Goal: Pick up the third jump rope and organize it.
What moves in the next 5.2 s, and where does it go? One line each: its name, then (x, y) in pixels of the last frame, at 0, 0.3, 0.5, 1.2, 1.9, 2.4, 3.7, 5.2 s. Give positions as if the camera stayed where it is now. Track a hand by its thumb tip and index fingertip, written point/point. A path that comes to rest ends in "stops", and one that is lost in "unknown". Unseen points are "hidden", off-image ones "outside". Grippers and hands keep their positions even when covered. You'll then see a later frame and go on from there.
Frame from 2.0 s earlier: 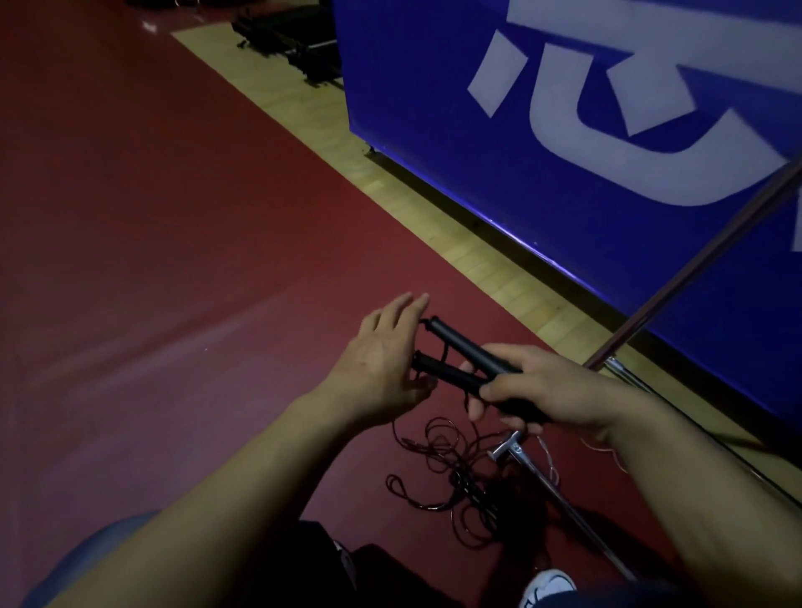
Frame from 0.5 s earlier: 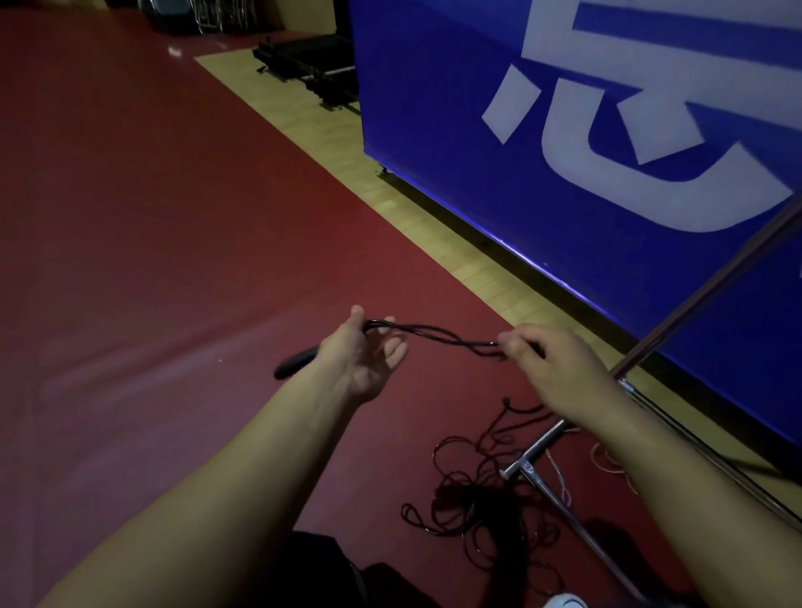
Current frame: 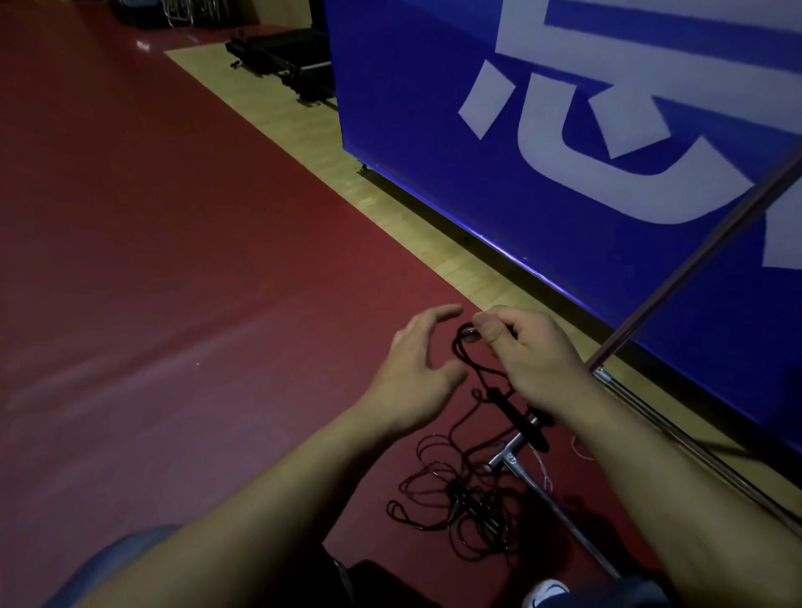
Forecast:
black jump rope: (499, 399) (453, 407) (429, 333) (392, 437) (444, 369) (424, 363) (369, 435) (426, 312)
left hand: (460, 365)/(466, 309) (451, 334)/(458, 346) (430, 327)/(431, 323) (445, 346)/(454, 360) (455, 377)/(442, 400) (399, 361)/(412, 367) (410, 392)/(373, 384) (379, 283)/(398, 303)
right hand: (476, 313)/(473, 343) (472, 318)/(468, 346) (457, 356)/(456, 359) (507, 296)/(484, 316) (507, 310)/(508, 342) (491, 358)/(521, 391) (524, 291)/(539, 300) (414, 366)/(392, 375)

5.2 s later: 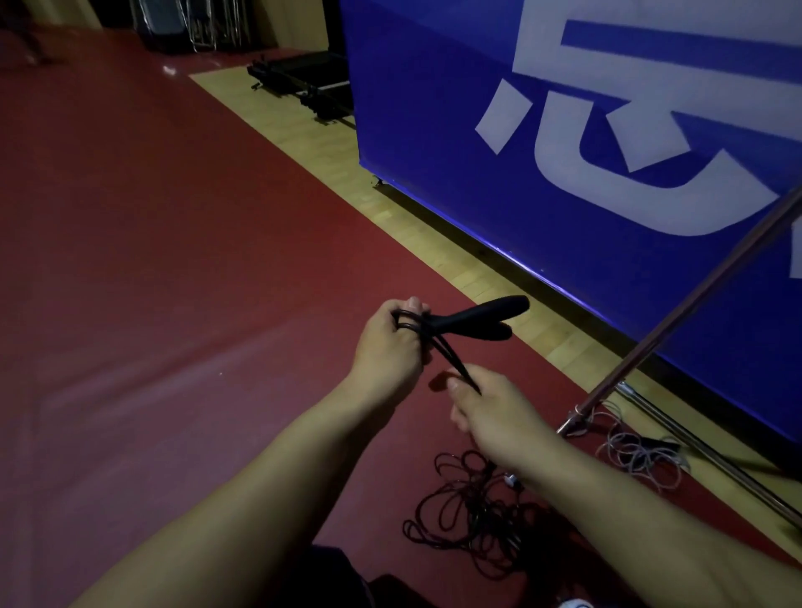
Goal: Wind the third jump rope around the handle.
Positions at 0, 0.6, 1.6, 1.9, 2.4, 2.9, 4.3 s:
black jump rope: (457, 322) (465, 324) (501, 477) (445, 348) (401, 265) (392, 254) (446, 295)
left hand: (411, 295)/(430, 314) (413, 287)/(438, 314) (490, 424)/(480, 467) (413, 320)/(421, 341) (343, 267)/(371, 278) (337, 252)/(364, 266) (396, 282)/(422, 292)
right hand: (446, 375)/(425, 384) (431, 380)/(419, 385) (515, 306)/(535, 324) (471, 365)/(490, 359) (466, 343)/(457, 378) (450, 402)/(454, 396) (440, 387)/(437, 393)

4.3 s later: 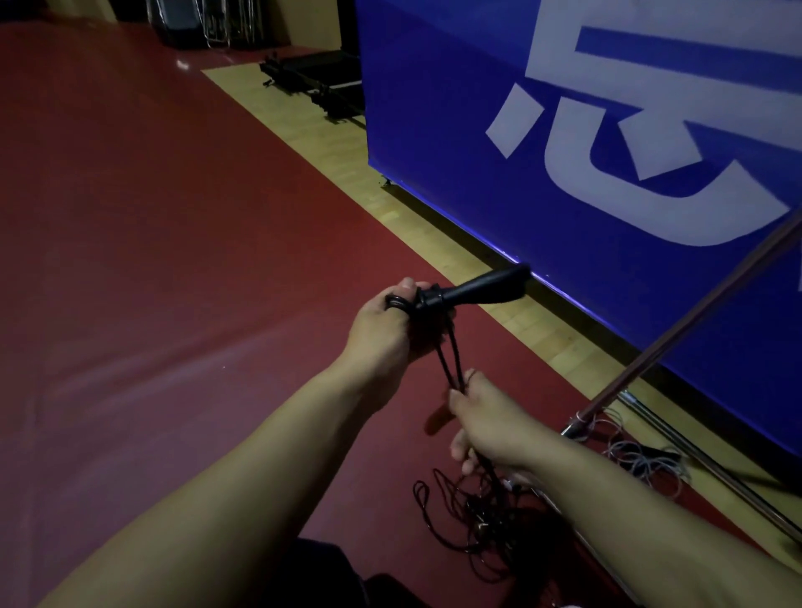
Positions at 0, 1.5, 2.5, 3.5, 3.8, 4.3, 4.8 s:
black jump rope: (454, 296) (428, 285) (455, 297) (460, 345) (454, 327) (456, 318) (455, 318)
left hand: (405, 281)/(431, 292) (379, 274)/(394, 280) (407, 276)/(425, 285) (427, 318)/(439, 327) (409, 303)/(415, 306) (421, 295)/(434, 302) (411, 289)/(427, 298)
right hand: (445, 388)/(441, 393) (448, 364)/(420, 380) (471, 351)/(464, 339) (500, 364)/(501, 352) (469, 361)/(480, 361) (482, 336)/(466, 379) (452, 349)/(440, 389)

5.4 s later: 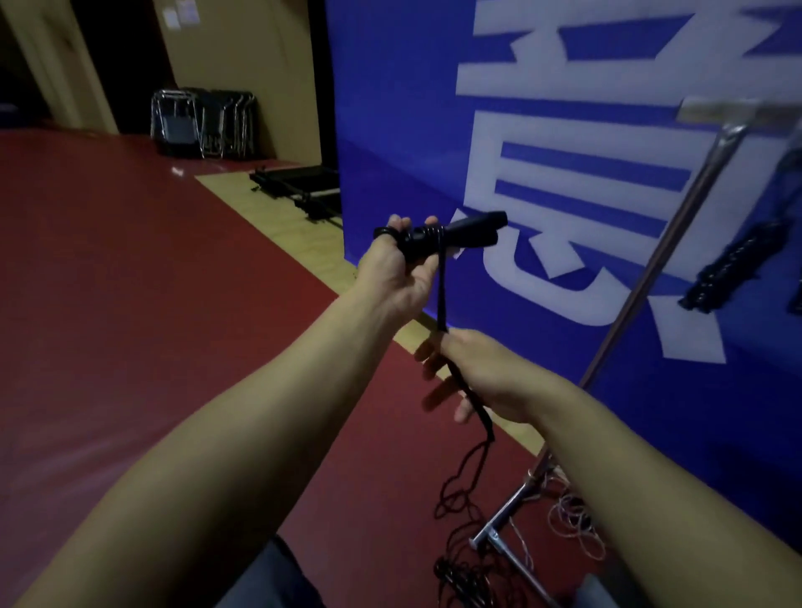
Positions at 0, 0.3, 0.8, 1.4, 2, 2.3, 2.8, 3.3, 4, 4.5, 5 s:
black jump rope: (441, 236) (415, 157) (426, 189) (423, 339) (450, 442) (442, 439) (425, 387) (402, 377) (406, 370) (413, 371) (412, 375)
left hand: (405, 223)/(409, 223) (374, 145)/(369, 141) (379, 176)/(392, 180) (396, 321)/(405, 329) (434, 403)/(438, 412) (428, 410)/(435, 418) (394, 374)/(401, 373) (375, 366)/(382, 364) (376, 351)/(383, 351) (381, 362)/(388, 360) (382, 364)/(388, 363)
right hand: (428, 338)/(414, 358) (479, 257)/(464, 269) (467, 326)/(450, 314) (445, 419)/(448, 426) (492, 376)/(478, 379) (487, 381)/(483, 385) (438, 427)/(437, 449) (458, 388)/(457, 382) (416, 430)/(414, 428) (439, 421)/(430, 427) (434, 395)/(415, 399)

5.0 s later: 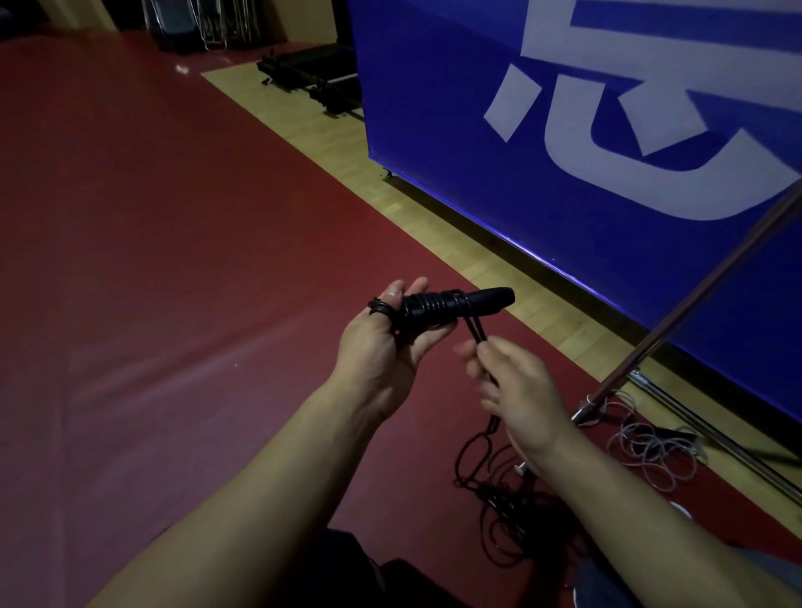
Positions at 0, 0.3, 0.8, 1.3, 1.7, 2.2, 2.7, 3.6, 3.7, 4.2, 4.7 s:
black jump rope: (449, 305) (457, 318) (472, 324) (479, 328) (436, 295) (482, 413) (451, 351) (416, 291) (429, 289) (423, 298) (452, 313)
left hand: (403, 290)/(412, 288) (412, 285)/(422, 286) (435, 295)/(444, 294) (432, 304)/(462, 319) (390, 280)/(416, 292) (462, 371)/(470, 383) (413, 335)/(425, 343) (369, 282)/(389, 287) (380, 279)/(403, 287) (380, 289)/(397, 291) (406, 297)/(426, 305)
right hand: (482, 334)/(452, 341) (481, 341)/(456, 348) (484, 325)/(457, 319) (488, 330)/(460, 339) (445, 390)/(430, 399) (514, 342)/(514, 339) (465, 388)/(467, 380) (470, 367)/(464, 376) (478, 370)/(470, 387) (481, 365)/(464, 373) (477, 378)/(464, 375)

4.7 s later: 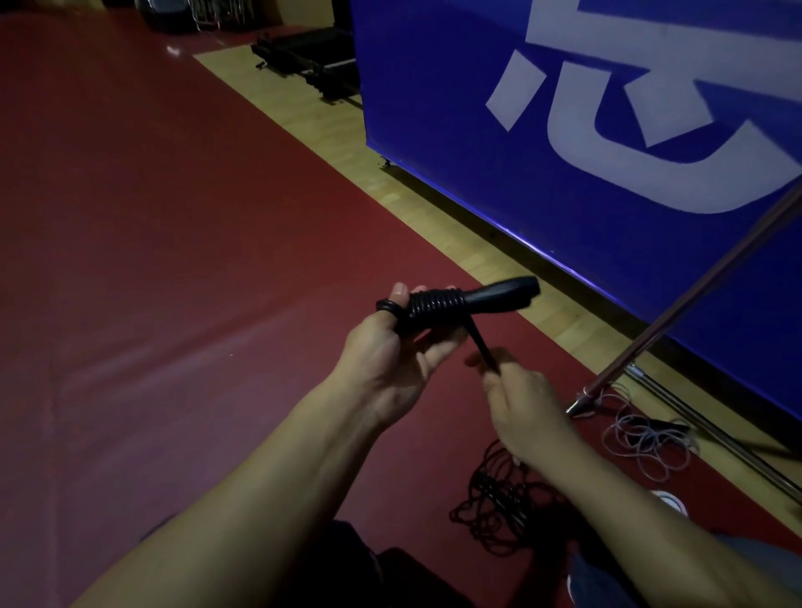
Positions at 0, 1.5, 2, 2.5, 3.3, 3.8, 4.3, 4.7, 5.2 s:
black jump rope: (457, 302) (421, 300) (441, 301) (460, 391) (440, 324) (458, 336) (452, 326) (452, 330) (412, 304)
left hand: (411, 285)/(433, 294) (381, 296)/(392, 297) (399, 292)/(410, 290) (440, 343)/(450, 352) (402, 310)/(410, 310) (417, 317)/(426, 316) (403, 310)/(419, 310) (405, 295)/(467, 319) (384, 282)/(396, 289)
right hand: (481, 369)/(468, 365) (488, 349)/(454, 358) (476, 368)/(466, 381) (529, 350)/(516, 342) (503, 337)/(459, 351) (487, 358)/(474, 352) (483, 341)/(482, 359) (488, 347)/(484, 354) (469, 368)/(446, 382)

